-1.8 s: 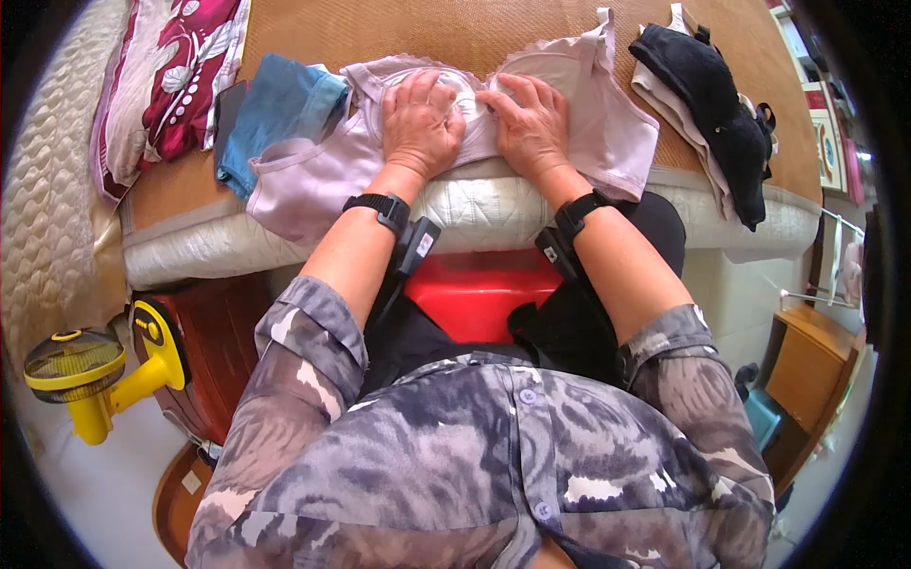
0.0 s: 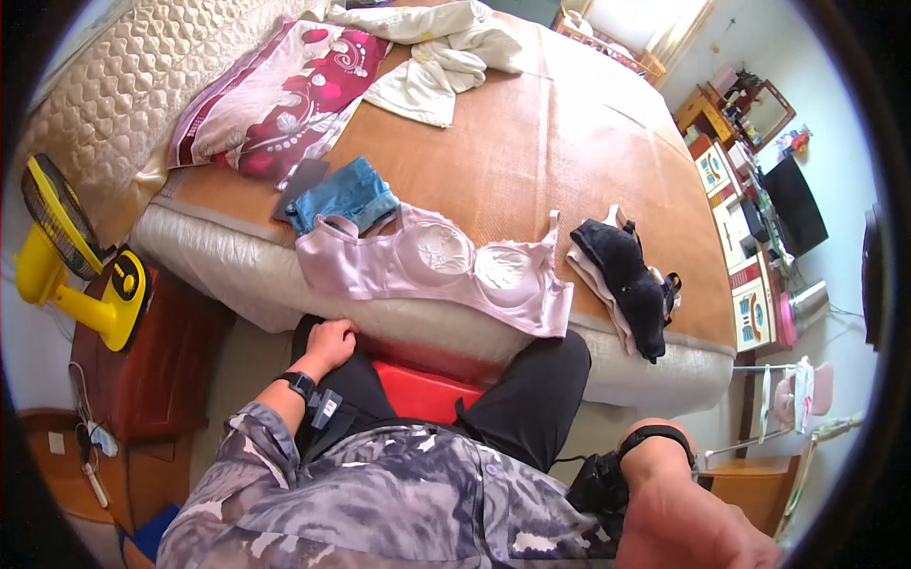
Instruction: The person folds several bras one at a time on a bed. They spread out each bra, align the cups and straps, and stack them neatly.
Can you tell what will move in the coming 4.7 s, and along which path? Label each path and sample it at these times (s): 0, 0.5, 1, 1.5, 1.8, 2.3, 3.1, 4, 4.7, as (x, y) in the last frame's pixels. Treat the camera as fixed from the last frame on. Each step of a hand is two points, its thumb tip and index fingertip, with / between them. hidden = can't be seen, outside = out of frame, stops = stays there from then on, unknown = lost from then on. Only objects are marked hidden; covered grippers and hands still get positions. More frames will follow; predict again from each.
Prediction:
light pink bra: (453, 270) (453, 270) (433, 262) (465, 272) (455, 269) (467, 268) (470, 297) (477, 295) (478, 293)
left hand: (350, 334)/(354, 332) (335, 287)/(338, 288) (331, 197)/(334, 180) (392, 293)/(410, 264) (348, 270)/(337, 249) (397, 268)/(399, 253) (382, 280)/(402, 294) (375, 299)/(366, 283) (342, 292)/(344, 287)

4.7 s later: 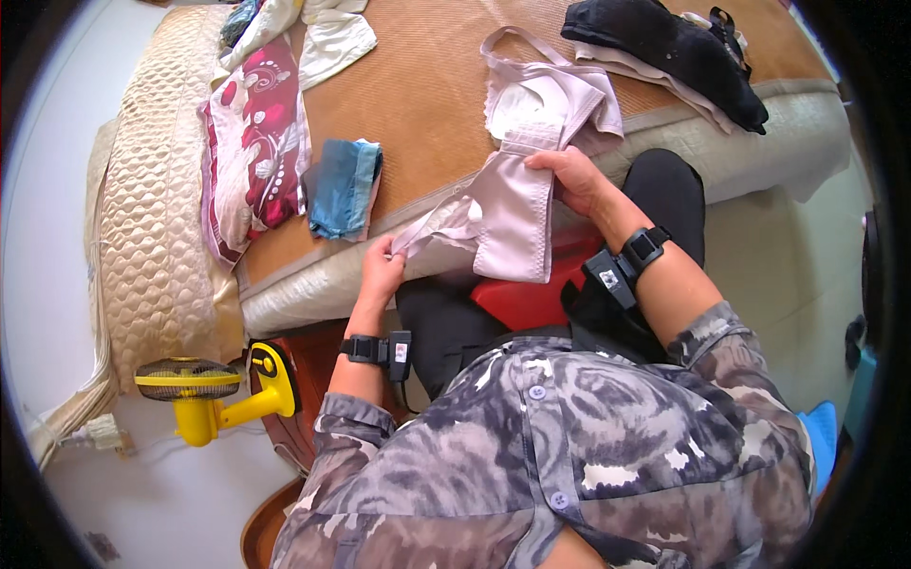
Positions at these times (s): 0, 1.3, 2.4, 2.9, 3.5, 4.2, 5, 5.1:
light pink bra: (524, 159) (513, 149) (515, 146) (513, 135) (478, 139) (487, 125) (469, 147) (471, 146)
left hand: (405, 250)/(405, 243) (440, 233)/(454, 249) (404, 293)/(409, 312) (495, 216)/(495, 194) (419, 226)/(418, 200) (367, 218)/(371, 200) (443, 192)/(428, 155) (483, 191)/(477, 152)
right hand: (529, 162)/(517, 154) (533, 150)/(522, 138) (531, 150)/(520, 141) (527, 140)/(514, 127) (552, 117)/(520, 118) (668, 55)/(647, 38) (511, 134)/(500, 137) (517, 124)/(508, 131)

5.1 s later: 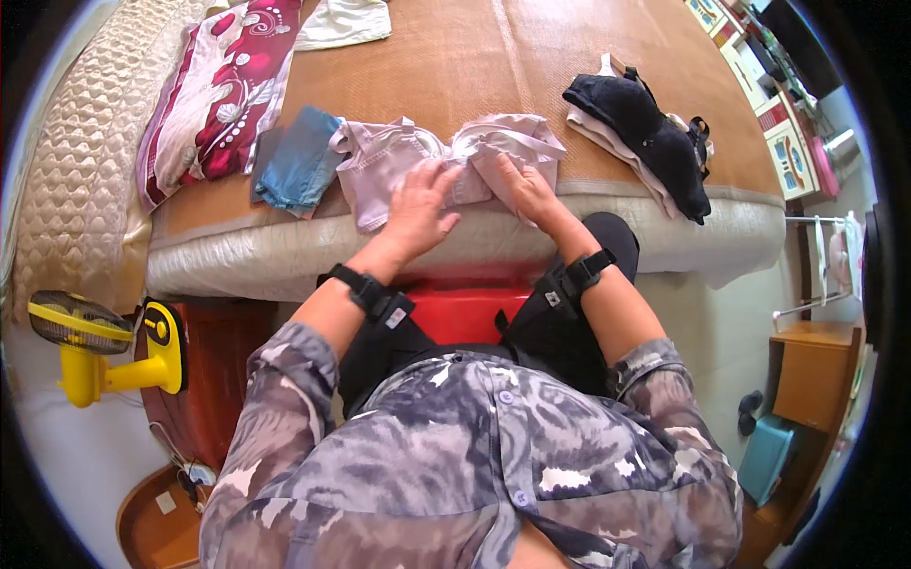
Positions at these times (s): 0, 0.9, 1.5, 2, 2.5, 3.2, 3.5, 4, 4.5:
light pink bra: (450, 161) (438, 164) (439, 169) (444, 171) (450, 173) (468, 161) (467, 161) (568, 95) (655, 122)
left hand: (444, 206)/(454, 169) (382, 143)/(385, 120) (389, 206)/(382, 183) (367, 199)/(362, 187) (366, 187)/(364, 167) (387, 175)/(388, 148) (381, 143)/(389, 124) (351, 205)/(355, 193) (375, 259)/(373, 248)
right hand: (501, 157)/(486, 159) (558, 111)/(541, 93) (506, 188)/(509, 154) (533, 177)/(532, 171) (466, 215)/(479, 153) (440, 211)/(435, 174) (442, 201)/(432, 182) (588, 80)/(567, 67) (666, 120)/(656, 103)

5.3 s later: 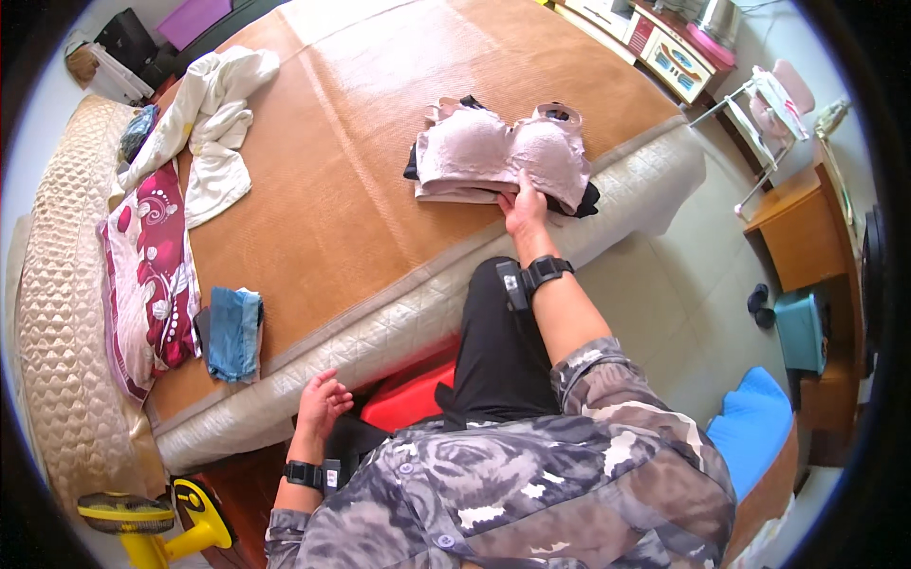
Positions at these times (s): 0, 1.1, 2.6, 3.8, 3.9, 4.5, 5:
left hand: (335, 381)/(334, 371) (305, 315)/(294, 295) (393, 343)/(395, 333) (389, 346)/(393, 334) (390, 346)/(393, 334) (389, 355)/(391, 339) (385, 355)/(388, 338)
right hand: (526, 170)/(516, 171) (579, 194)/(580, 189) (344, 406)/(311, 382) (353, 398)/(326, 382) (354, 399)/(328, 383) (342, 407)/(320, 393) (341, 408)/(316, 391)

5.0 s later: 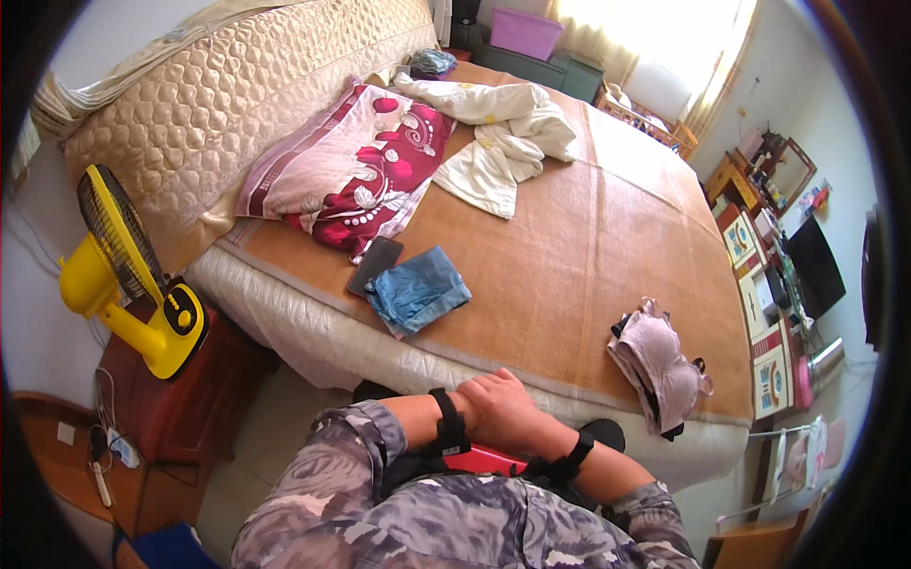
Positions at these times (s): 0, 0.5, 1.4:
left hand: (502, 415)/(507, 406) (502, 414)/(509, 405) (441, 359)/(443, 354)
right hand: (470, 423)/(465, 396) (478, 415)/(467, 385) (642, 376)/(625, 389)

